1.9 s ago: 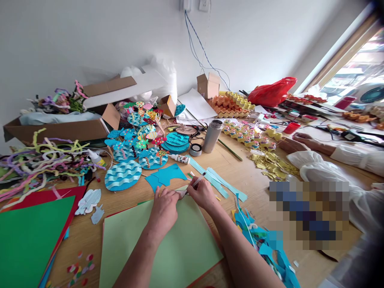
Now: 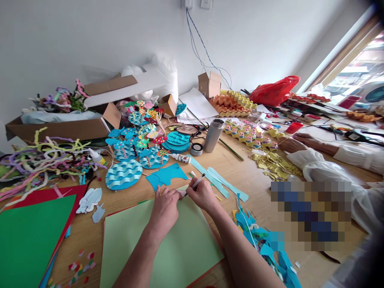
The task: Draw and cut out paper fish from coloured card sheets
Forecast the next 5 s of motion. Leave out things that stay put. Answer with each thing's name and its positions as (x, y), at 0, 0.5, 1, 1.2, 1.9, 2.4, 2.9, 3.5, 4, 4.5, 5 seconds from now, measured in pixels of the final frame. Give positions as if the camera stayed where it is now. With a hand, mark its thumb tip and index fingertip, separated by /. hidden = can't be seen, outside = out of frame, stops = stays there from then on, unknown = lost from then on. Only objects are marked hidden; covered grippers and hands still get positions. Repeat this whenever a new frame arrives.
white pen with black tip: (196, 183) (198, 182) (197, 183) (197, 183) (198, 181) (200, 179) (200, 179) (201, 180) (206, 179) (194, 186) (195, 190)
left hand: (170, 204)/(184, 199) (171, 202)/(186, 197) (174, 201)/(187, 195) (176, 200)/(187, 196) (179, 201)/(188, 196) (180, 201)/(188, 197) (180, 201)/(190, 194) (179, 202)/(189, 195) (178, 202)/(189, 194) (176, 202)/(187, 191) (185, 207)/(186, 198)
right hand: (191, 190)/(192, 192) (193, 186)/(195, 189) (192, 187)/(193, 190) (192, 188)/(193, 190) (194, 187)/(194, 189) (196, 187)/(196, 189) (196, 188)/(197, 191) (197, 187)/(198, 190) (198, 183)/(198, 187) (190, 184)/(186, 188) (189, 184)/(189, 191)

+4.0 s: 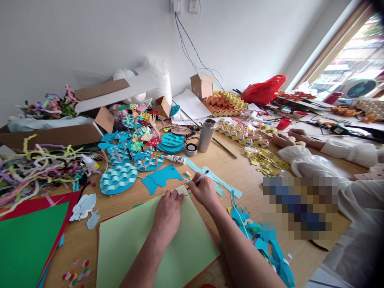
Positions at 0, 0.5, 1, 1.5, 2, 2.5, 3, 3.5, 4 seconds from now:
white pen with black tip: (200, 178) (189, 186) (190, 190) (185, 177) (170, 183) (173, 182) (172, 183) stops
left hand: (173, 203)/(185, 194) (172, 203)/(182, 191) (181, 208)/(181, 199) (185, 210)/(183, 202) (188, 210)/(183, 197) (189, 209)/(183, 195) (188, 208)/(184, 192) stops
right hand: (193, 183)/(193, 187) (185, 185)/(181, 189) (183, 184)/(184, 191) (178, 172)/(173, 179) (164, 183)/(168, 186) (168, 186)/(170, 190) (166, 187)/(168, 192) (165, 190)/(168, 194) (165, 191)/(167, 195)

